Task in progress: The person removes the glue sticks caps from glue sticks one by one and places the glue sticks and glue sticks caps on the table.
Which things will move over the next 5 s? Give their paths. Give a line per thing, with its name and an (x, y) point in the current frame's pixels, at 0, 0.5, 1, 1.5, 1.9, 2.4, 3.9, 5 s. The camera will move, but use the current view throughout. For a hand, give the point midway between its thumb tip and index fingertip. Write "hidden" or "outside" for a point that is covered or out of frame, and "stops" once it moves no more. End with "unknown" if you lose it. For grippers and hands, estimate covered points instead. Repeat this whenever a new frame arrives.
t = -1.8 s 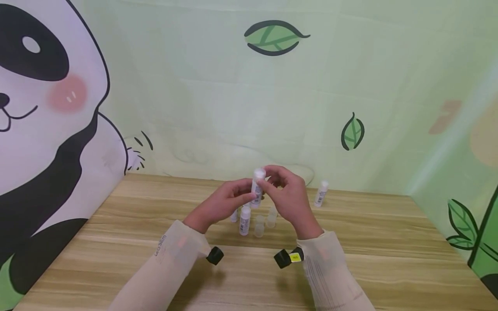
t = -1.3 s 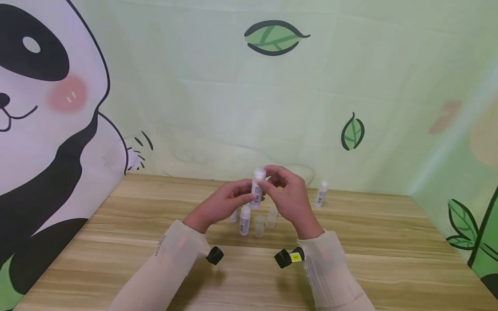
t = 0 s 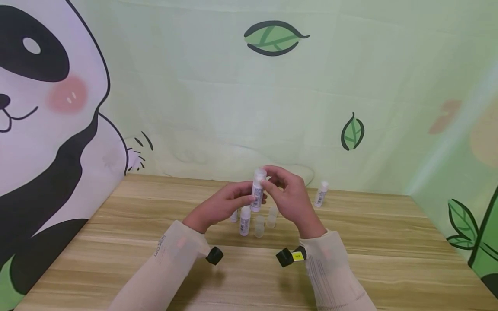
white glue stick: (257, 194) (257, 195) (257, 197) (257, 197) (256, 196) (255, 194) (243, 189) (239, 190)
translucent glue stick cap: (260, 175) (260, 174) (260, 174) (263, 172) (265, 171) (266, 170) (268, 173) (270, 179)
left hand: (257, 188) (258, 190) (257, 190) (257, 191) (257, 191) (255, 189) (244, 186) (240, 187)

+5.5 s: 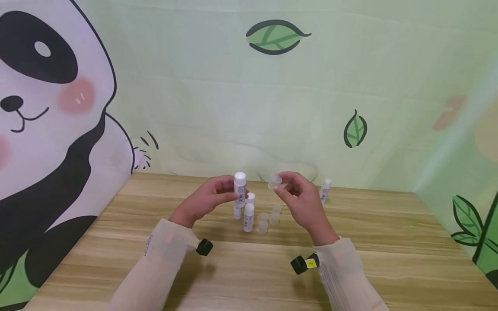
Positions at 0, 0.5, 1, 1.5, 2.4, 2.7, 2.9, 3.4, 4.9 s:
white glue stick: (240, 190) (237, 191) (236, 193) (235, 197) (235, 204) (235, 205) (235, 206) (235, 210) (236, 218)
translucent glue stick cap: (275, 181) (275, 185) (276, 191) (275, 197) (277, 205) (277, 206) (277, 208) (276, 212) (274, 226)
left hand: (241, 187) (239, 188) (238, 191) (238, 195) (238, 200) (237, 202) (237, 203) (235, 208) (237, 214)
right hand: (271, 180) (271, 183) (272, 188) (270, 193) (273, 201) (273, 203) (273, 205) (273, 209) (272, 222)

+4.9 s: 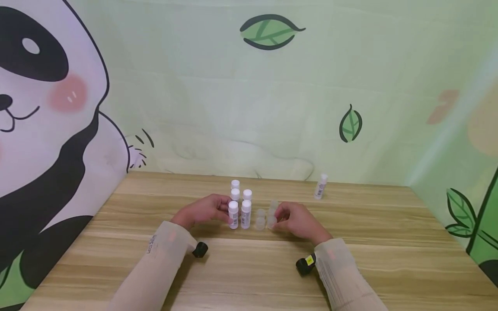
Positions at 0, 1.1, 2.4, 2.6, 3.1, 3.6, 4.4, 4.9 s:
right hand: (269, 218) (269, 220) (278, 209) (282, 205) (289, 197) (299, 189) (309, 184) (315, 181)

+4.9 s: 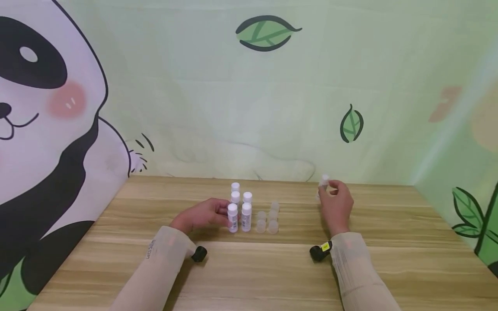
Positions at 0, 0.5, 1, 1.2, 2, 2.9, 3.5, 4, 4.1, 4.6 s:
white glue stick: (323, 187) (323, 187) (323, 187) (323, 187) (321, 189) (310, 186) (303, 183) (296, 182) (295, 181) (286, 183)
translucent glue stick cap: (325, 179) (325, 179) (325, 179) (325, 179) (325, 179) (314, 174) (307, 171) (300, 169) (299, 168) (291, 168)
left hand: (234, 213) (234, 214) (234, 214) (234, 215) (234, 215) (231, 213) (229, 208) (227, 204) (226, 203) (225, 199)
right hand: (316, 182) (317, 179) (317, 177) (318, 177) (316, 176) (305, 171) (299, 168) (292, 166) (291, 166) (283, 167)

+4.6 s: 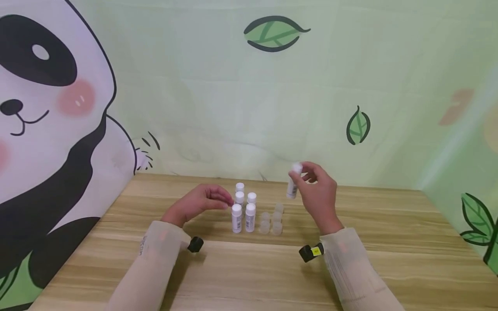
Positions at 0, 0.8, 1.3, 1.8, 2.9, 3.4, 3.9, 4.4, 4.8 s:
white glue stick: (293, 184) (284, 187) (279, 189) (273, 192) (262, 197) (260, 199) (257, 201) stops
translucent glue stick cap: (296, 169) (287, 171) (282, 173) (277, 176) (265, 183) (261, 185) stops
left hand: (229, 198) (231, 196) (234, 194) (239, 194) (250, 199) (254, 199) stops
right hand: (288, 168) (279, 171) (275, 172) (270, 174) (258, 181) (256, 183) stops

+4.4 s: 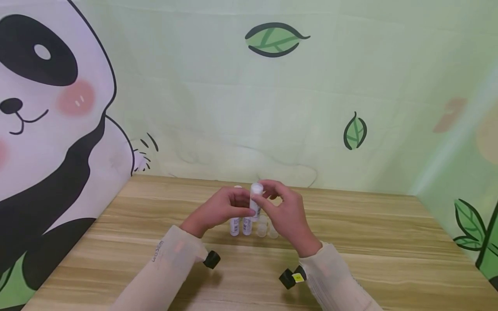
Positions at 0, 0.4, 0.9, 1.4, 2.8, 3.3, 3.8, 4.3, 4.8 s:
white glue stick: (255, 205) (256, 206) (256, 207) (255, 208) (250, 199) (245, 194) (240, 191) (237, 189) (233, 187)
translucent glue stick cap: (257, 189) (257, 189) (258, 189) (259, 189) (268, 182) (267, 183) (268, 184) (270, 185) (272, 186)
left hand: (254, 203) (255, 203) (255, 203) (255, 204) (249, 199) (245, 194) (241, 191) (238, 189) (235, 188)
right hand: (252, 187) (253, 187) (254, 187) (253, 188) (263, 180) (262, 181) (263, 181) stops

